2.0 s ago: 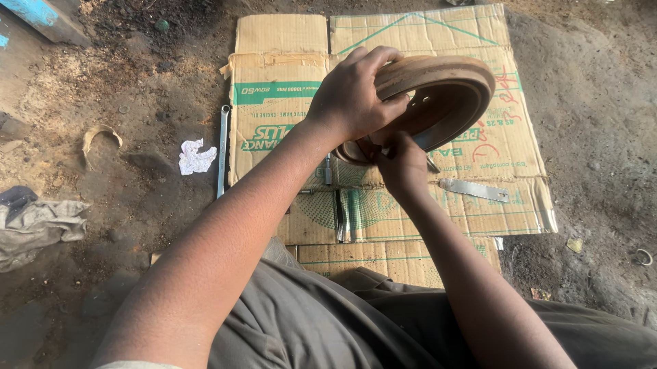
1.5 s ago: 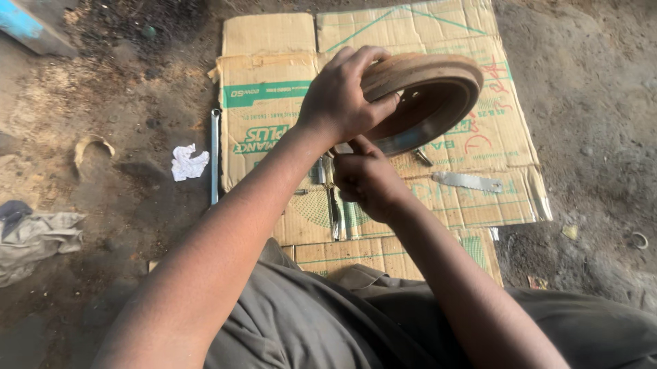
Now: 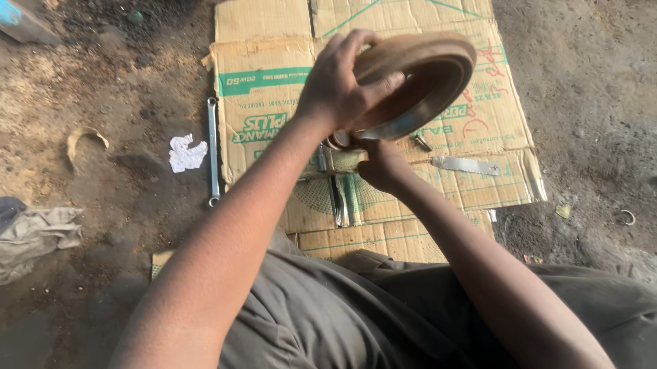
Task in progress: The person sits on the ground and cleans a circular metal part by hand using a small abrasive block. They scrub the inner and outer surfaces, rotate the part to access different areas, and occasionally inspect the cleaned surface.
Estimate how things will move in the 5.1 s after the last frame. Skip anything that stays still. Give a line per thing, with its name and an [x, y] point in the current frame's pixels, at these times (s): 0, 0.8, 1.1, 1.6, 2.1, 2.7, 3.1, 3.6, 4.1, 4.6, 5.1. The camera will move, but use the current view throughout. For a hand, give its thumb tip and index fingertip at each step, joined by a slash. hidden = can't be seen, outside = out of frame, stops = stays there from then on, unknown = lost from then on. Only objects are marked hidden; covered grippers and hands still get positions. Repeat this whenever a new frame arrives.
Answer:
rusty round metal brake drum: [402, 89] [400, 90] [397, 86] [404, 87] [369, 83] [382, 101] [394, 79] [400, 87] [408, 88] [410, 82] [404, 72]
small dark abrasive piece: [344, 139] [362, 137] [368, 136] [342, 132] [311, 127] [347, 139] [403, 115] [354, 139] [399, 124] hidden hidden
left hand: [399, 81]/[377, 41] [392, 80]/[371, 43] [381, 66]/[365, 41] [378, 66]/[367, 45] [424, 59]/[379, 31] [414, 81]/[424, 58] [381, 61]/[390, 24] [386, 77]/[405, 25] [396, 79]/[419, 30] [397, 69]/[415, 22] [394, 63]/[399, 21]
right hand: [362, 163]/[340, 127] [366, 147]/[351, 90] [384, 163]/[363, 126] [358, 144]/[350, 108] [320, 170]/[313, 121] [348, 146]/[339, 135] [397, 115]/[395, 111] [353, 162]/[346, 132] [397, 147]/[391, 125] [394, 149]/[377, 122] [366, 169]/[356, 139]

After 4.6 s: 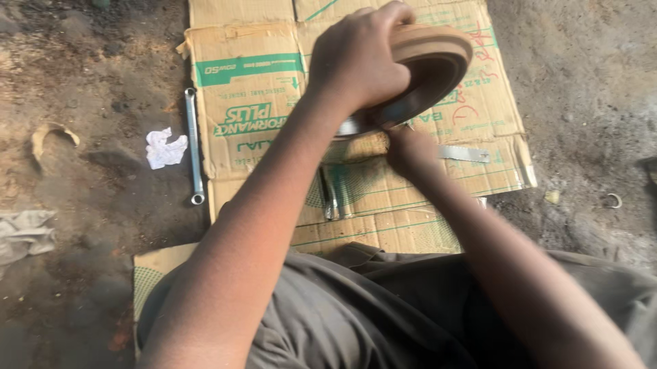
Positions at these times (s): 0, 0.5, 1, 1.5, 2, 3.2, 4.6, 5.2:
rusty round metal brake drum: [404, 80] [398, 69] [400, 79] [407, 78] [400, 76] [394, 90] [403, 83] [423, 102]
small dark abrasive piece: hidden hidden hidden [364, 142] hidden hidden [341, 138] [368, 151]
left hand: [391, 66]/[409, 19] [388, 61]/[392, 18] [397, 66]/[398, 19] [401, 60]/[401, 16] [398, 55]/[399, 15] [412, 80]/[412, 37] [369, 76]/[395, 23] [385, 95]/[417, 46]
right hand: [386, 146]/[368, 118] [358, 166]/[347, 136] [376, 164]/[375, 144] [384, 162]/[383, 151] [361, 159]/[356, 140] [331, 163]/[333, 158] [346, 174]/[333, 139] [390, 176]/[379, 145]

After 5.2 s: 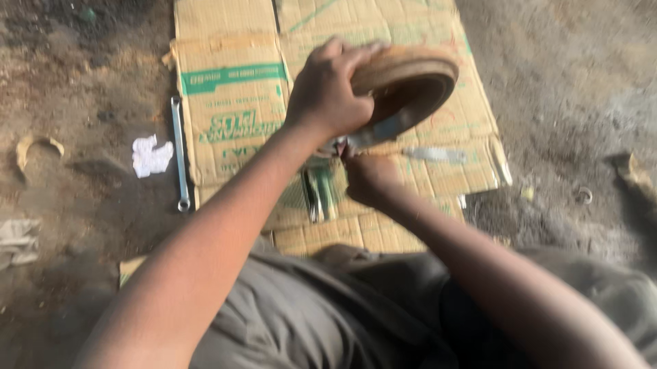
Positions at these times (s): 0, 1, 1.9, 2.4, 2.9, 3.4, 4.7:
rusty round metal brake drum: [388, 97] [374, 100] [358, 79] [345, 102] [361, 98] [381, 47] [353, 138]
small dark abrasive piece: [343, 150] hidden hidden [441, 69] [445, 88] outside hidden
left hand: [350, 92]/[379, 42] [359, 101]/[381, 41] [348, 48]/[376, 20] [338, 92]/[348, 38] [324, 70]/[324, 71] outside/[323, 17] [276, 138]/[283, 123]
right hand: [366, 173]/[354, 143] [353, 175]/[356, 151] [396, 93]/[407, 93] [435, 69]/[433, 70] [439, 86]/[433, 86] [524, 1]/[503, 3] [359, 141]/[365, 130]

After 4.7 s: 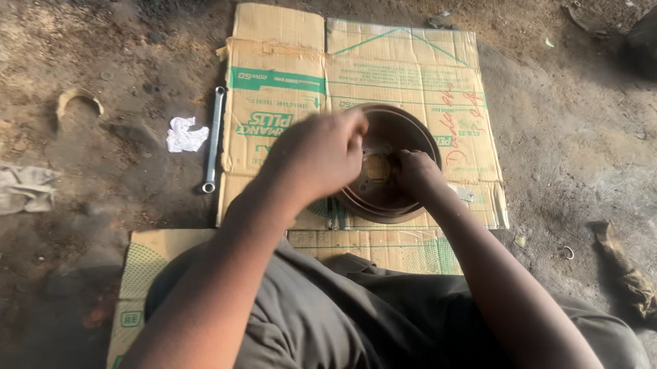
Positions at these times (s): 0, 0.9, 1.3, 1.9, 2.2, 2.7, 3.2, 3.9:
left hand: [356, 143]/[360, 132] [343, 166]/[324, 131] [348, 162]/[327, 130] [349, 163]/[328, 128] [344, 164]/[336, 139] [339, 163]/[327, 122] [344, 162]/[337, 125] [338, 159]/[332, 136]
right hand: [392, 166]/[398, 158] [364, 147]/[359, 151] [360, 149]/[360, 151] [354, 164]/[354, 163] [387, 138]/[390, 142] [373, 140]/[372, 138] [366, 139]/[367, 139] [360, 191]/[352, 192]

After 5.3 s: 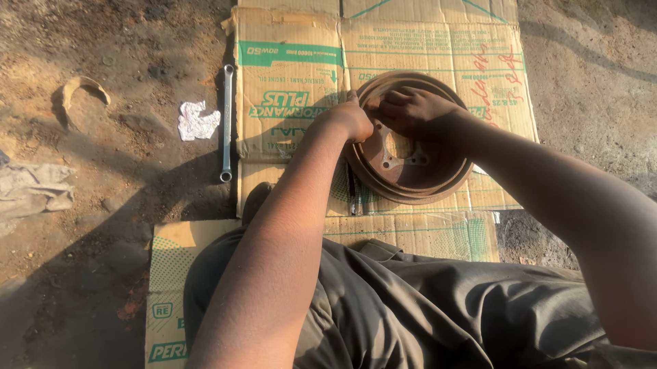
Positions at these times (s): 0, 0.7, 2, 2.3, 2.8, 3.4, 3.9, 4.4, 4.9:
left hand: [357, 129]/[349, 87] [361, 133]/[346, 91] [374, 126]/[340, 86] [372, 126]/[347, 86] [367, 123]/[347, 87] [360, 128]/[347, 93] [361, 120]/[351, 87] [365, 122]/[352, 86] [407, 126]/[407, 102]
right hand: [394, 129]/[372, 114] [396, 136]/[381, 117] [426, 122]/[427, 119] [422, 159]/[421, 159] [423, 145]/[424, 146] [417, 141]/[415, 137] [419, 149]/[420, 144] [427, 145]/[426, 143] [439, 125]/[439, 115]

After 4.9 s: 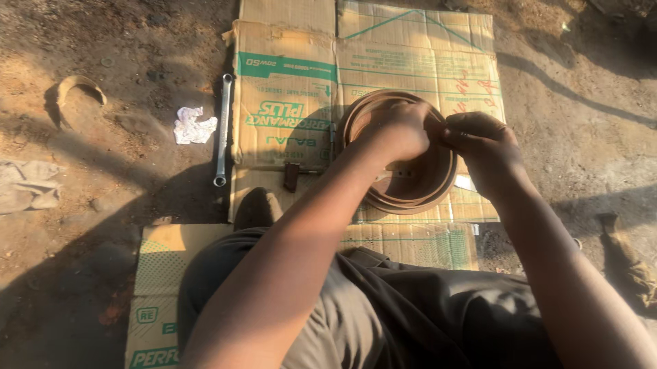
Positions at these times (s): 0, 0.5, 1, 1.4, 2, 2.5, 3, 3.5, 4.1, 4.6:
rusty round metal brake drum: [398, 152] [398, 152] [398, 152] [398, 152] [422, 148] [402, 149] [419, 152] [418, 139] [424, 147] [419, 145]
left hand: [417, 135]/[419, 112] [431, 126]/[425, 124] [420, 129]/[418, 127] [408, 140]/[415, 135] [375, 118]/[371, 122] [373, 115]/[365, 118] [378, 106]/[365, 108] [377, 113]/[372, 112] [379, 120]/[372, 117] [380, 119]/[376, 117]
right hand: [450, 136]/[450, 127] [453, 131]/[451, 123] [443, 137]/[431, 129] [435, 144]/[429, 135] [393, 134]/[390, 131] [398, 132]/[398, 125] [408, 129]/[410, 122] [384, 131]/[390, 120] [391, 141]/[392, 126] [385, 144]/[379, 136]

